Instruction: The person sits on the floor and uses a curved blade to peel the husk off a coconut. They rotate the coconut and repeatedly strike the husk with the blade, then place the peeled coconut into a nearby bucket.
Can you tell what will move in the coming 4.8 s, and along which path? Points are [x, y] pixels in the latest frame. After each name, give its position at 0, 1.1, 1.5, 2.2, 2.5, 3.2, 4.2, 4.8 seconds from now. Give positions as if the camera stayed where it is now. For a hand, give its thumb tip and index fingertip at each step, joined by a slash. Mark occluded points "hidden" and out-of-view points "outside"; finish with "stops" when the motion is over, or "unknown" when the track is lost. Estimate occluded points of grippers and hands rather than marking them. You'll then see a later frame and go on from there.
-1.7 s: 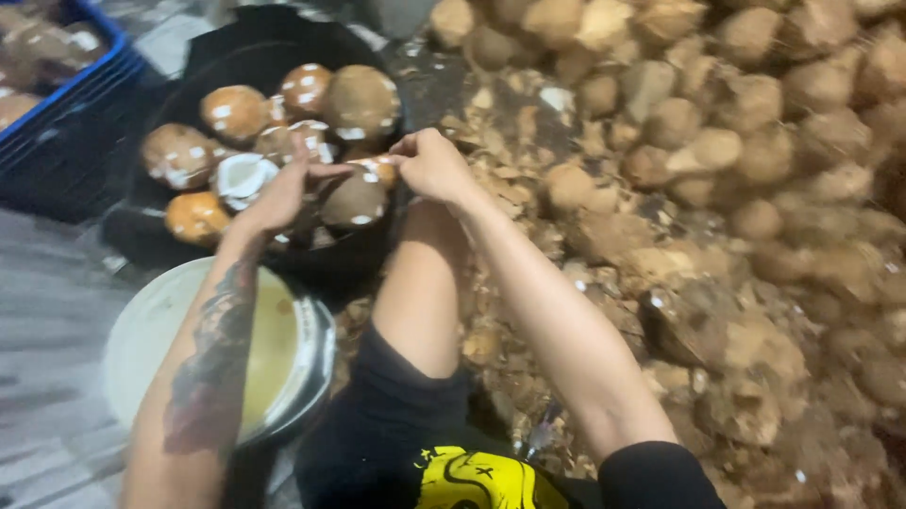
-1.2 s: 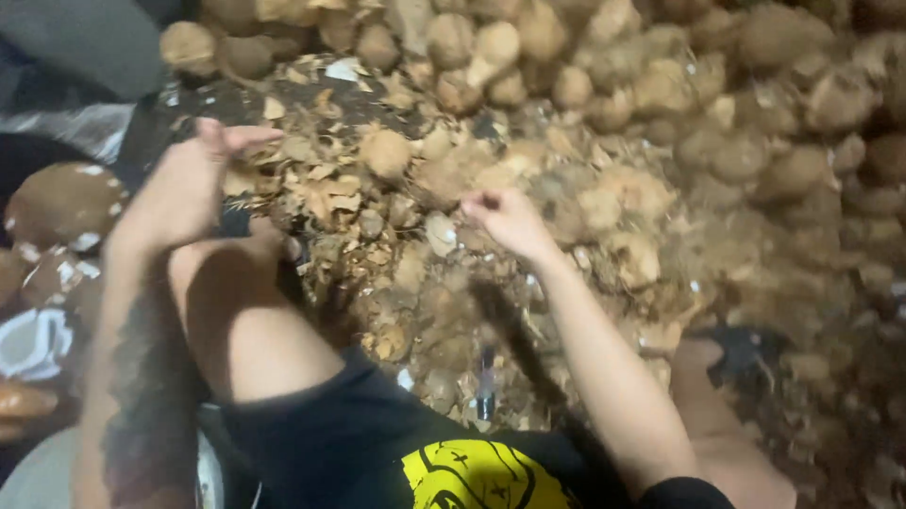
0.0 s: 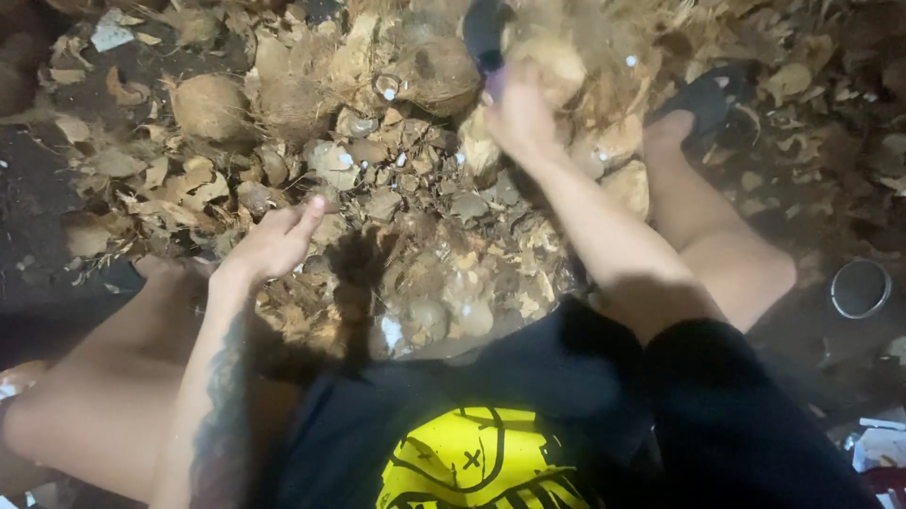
curved blade knife: [487, 54] [508, 93] [508, 93] [508, 93] [508, 93] [508, 93] [508, 69] [509, 116]
brown coconut: hidden hidden hidden hidden [426, 279] [463, 224] [325, 251] [363, 248]
left hand: [326, 198]/[333, 211] [352, 237]/[349, 224] [349, 239]/[343, 225] [346, 234]/[340, 221] [349, 241]/[343, 229] [368, 229]/[361, 200] [240, 240]/[309, 203] [304, 221]/[336, 208]
right hand: [496, 108]/[491, 85] [497, 255]/[495, 251] [457, 229]/[465, 225] [426, 255]/[446, 252] [421, 252]/[461, 217] [471, 183]/[475, 180] [493, 132]/[522, 95] [486, 176]/[487, 168]

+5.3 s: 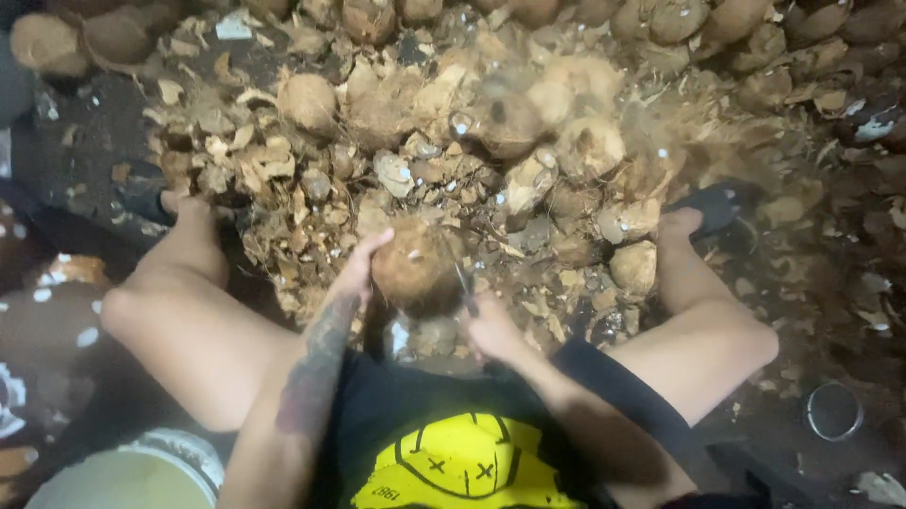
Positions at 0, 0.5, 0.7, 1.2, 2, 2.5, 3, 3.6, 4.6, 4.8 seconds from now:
curved blade knife: [464, 290] [465, 283] [488, 251] [450, 291] [475, 327] [475, 327] [475, 327] [472, 323] [566, 332] [449, 308]
brown coconut: [418, 263] [393, 237] [390, 235] [383, 225] [426, 262] [416, 235] [387, 216] [395, 223] [394, 245] [392, 255]
piece of coconut husk: hidden hidden hidden hidden [459, 225] [571, 166] [757, 60] hidden hidden hidden
left hand: [388, 222]/[402, 229] [351, 212]/[379, 212] [350, 208]/[383, 207] [321, 229]/[359, 222] [433, 266]/[449, 214] [389, 228]/[417, 201] [367, 200]/[410, 196] [343, 204]/[387, 202] [351, 223]/[387, 222] [359, 225]/[387, 223]
right hand: [461, 315]/[458, 331] [457, 316]/[453, 320] [469, 274]/[466, 278] [441, 318]/[462, 306] [487, 184]/[466, 190] [604, 147]/[600, 154] [734, 74]/[777, 51] [444, 303]/[460, 308] [469, 357]/[468, 358] [447, 344]/[456, 364]

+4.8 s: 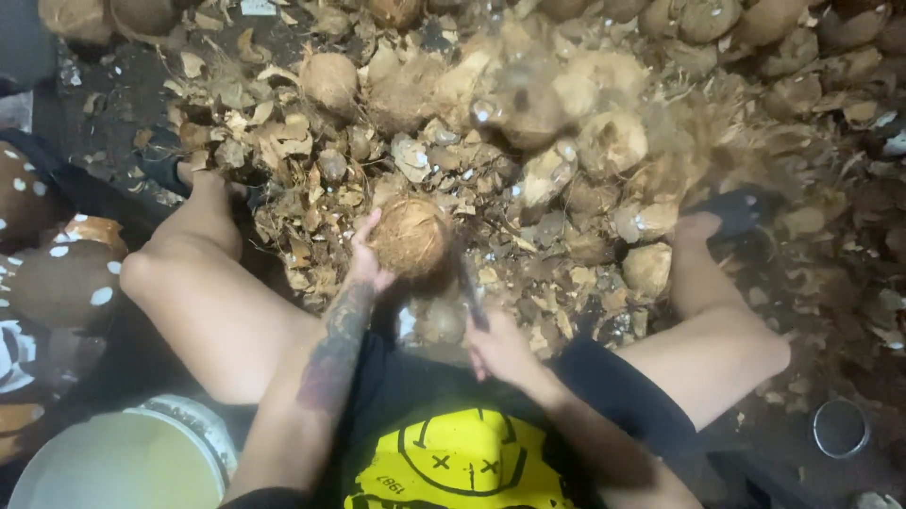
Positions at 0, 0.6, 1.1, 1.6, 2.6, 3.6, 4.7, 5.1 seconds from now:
curved blade knife: [467, 290] [488, 271] [490, 291] [469, 283] [564, 210] [472, 283] [479, 279] [468, 266]
brown coconut: [409, 238] [406, 213] [411, 226] [423, 236] [412, 219] [422, 234] [422, 215] [409, 216]
left hand: [378, 204]/[406, 206] [362, 199]/[396, 199] [370, 197]/[401, 197] [388, 209]/[409, 209] [369, 191]/[409, 195] [391, 197]/[415, 201] [387, 193]/[414, 180] [384, 184]/[404, 192]
right hand: [462, 327]/[470, 348] [473, 313]/[472, 315] [471, 315]/[480, 347] [461, 322]/[462, 318] [501, 300]/[505, 310] [466, 323]/[463, 323] [461, 325]/[453, 326] [459, 302]/[465, 302]

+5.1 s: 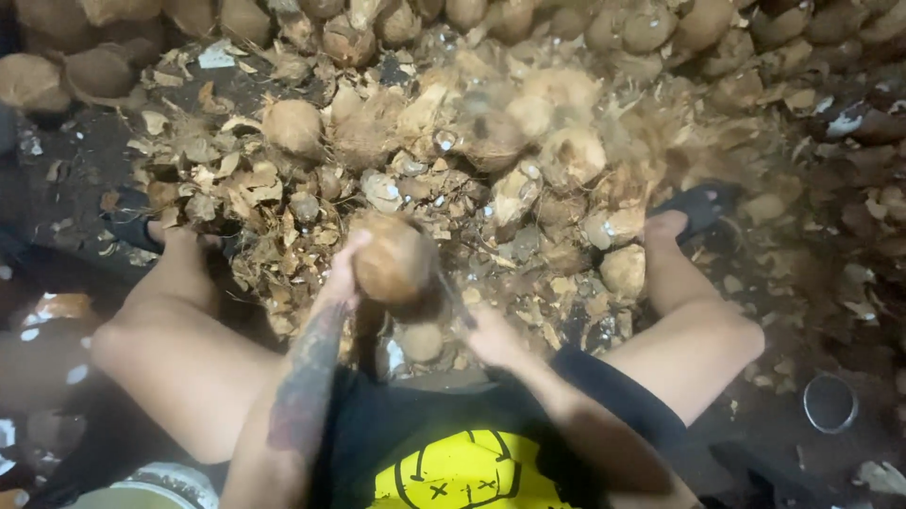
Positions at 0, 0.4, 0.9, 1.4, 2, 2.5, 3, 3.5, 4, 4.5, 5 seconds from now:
curved blade knife: [456, 300] [498, 253] [648, 217] [654, 221] [648, 224] [597, 223] [557, 230] [553, 380] [539, 270] [492, 281] [478, 321]
brown coconut: [392, 259] [471, 279] [471, 279] [501, 264] [484, 273] [497, 265] [398, 262] [396, 265] [401, 274] [385, 257] [372, 267]
left hand: [366, 229]/[386, 233] [405, 241]/[416, 245] [465, 273]/[462, 266] [515, 259]/[500, 263] [484, 262]/[472, 262] [499, 261]/[459, 244] [370, 239]/[378, 226] [359, 242]/[380, 238] [362, 248]/[391, 251] [347, 239]/[380, 233] [324, 239]/[364, 225]
right hand: [451, 335]/[457, 334] [489, 299]/[485, 288] [616, 238]/[632, 213] [619, 252]/[620, 255] [618, 251]/[617, 254] [578, 256]/[573, 263] [508, 297]/[520, 292] [434, 303]/[436, 294] [480, 348]/[488, 359] [475, 318]/[479, 329] [473, 343]/[472, 343]

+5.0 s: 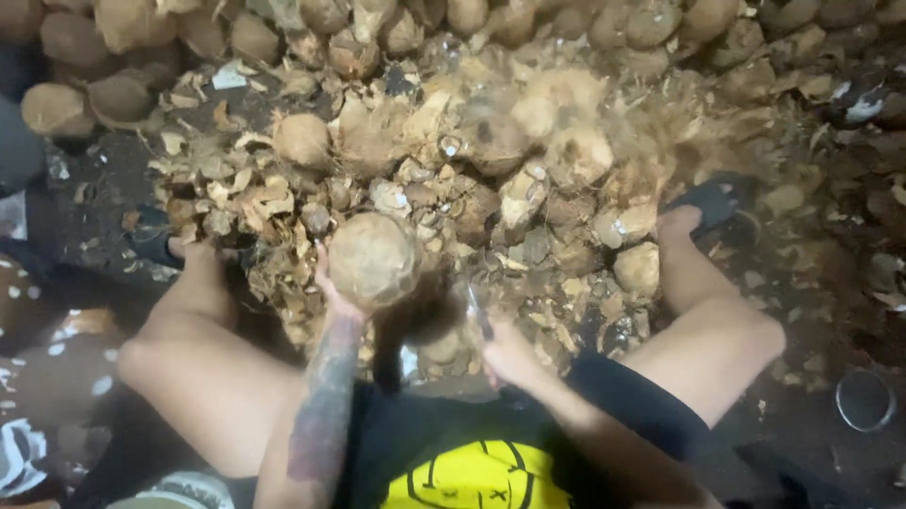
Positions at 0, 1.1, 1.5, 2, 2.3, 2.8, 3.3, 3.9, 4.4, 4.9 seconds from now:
curved blade knife: [478, 314] [462, 299] [476, 257] [447, 282] [429, 276] [516, 281] [497, 251] [469, 297] [467, 326] [455, 252]
brown coconut: [372, 260] [390, 258] [402, 253] [402, 246] [394, 235] [383, 233] [390, 248] [380, 245] [387, 248] [383, 255]
left hand: [325, 233]/[366, 220] [356, 236]/[382, 230] [372, 232]/[393, 226] [377, 229]/[392, 222] [364, 221]/[384, 206] [353, 218]/[367, 210] [352, 240]/[376, 235] [339, 239]/[371, 225] [352, 235]/[377, 222] [350, 245]/[364, 237]
right hand: [474, 335]/[473, 336] [459, 327]/[462, 335] [462, 331]/[467, 343] [463, 343]/[462, 337] [437, 334]/[435, 334] [451, 301]/[449, 316] [478, 302]/[475, 317] [470, 339]/[471, 359] [460, 349]/[463, 355] [434, 313]/[442, 297]

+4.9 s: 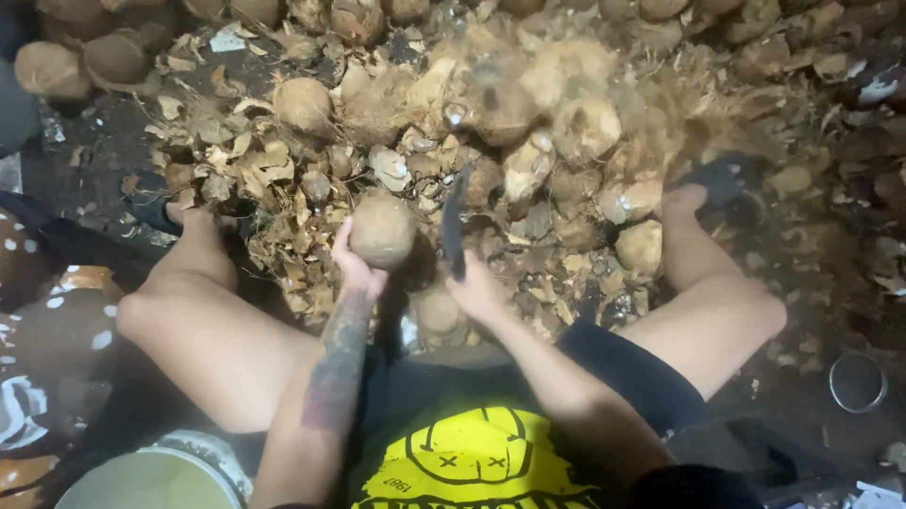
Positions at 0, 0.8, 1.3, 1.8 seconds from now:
curved blade knife: [454, 226] [447, 269] [443, 293] [443, 293]
brown coconut: [382, 230] [371, 217] outside outside
left hand: [349, 219]/[363, 213] [328, 196]/[346, 189] outside outside
right hand: [435, 287]/[442, 271] [382, 233]/[406, 186] outside/[11, 150] outside

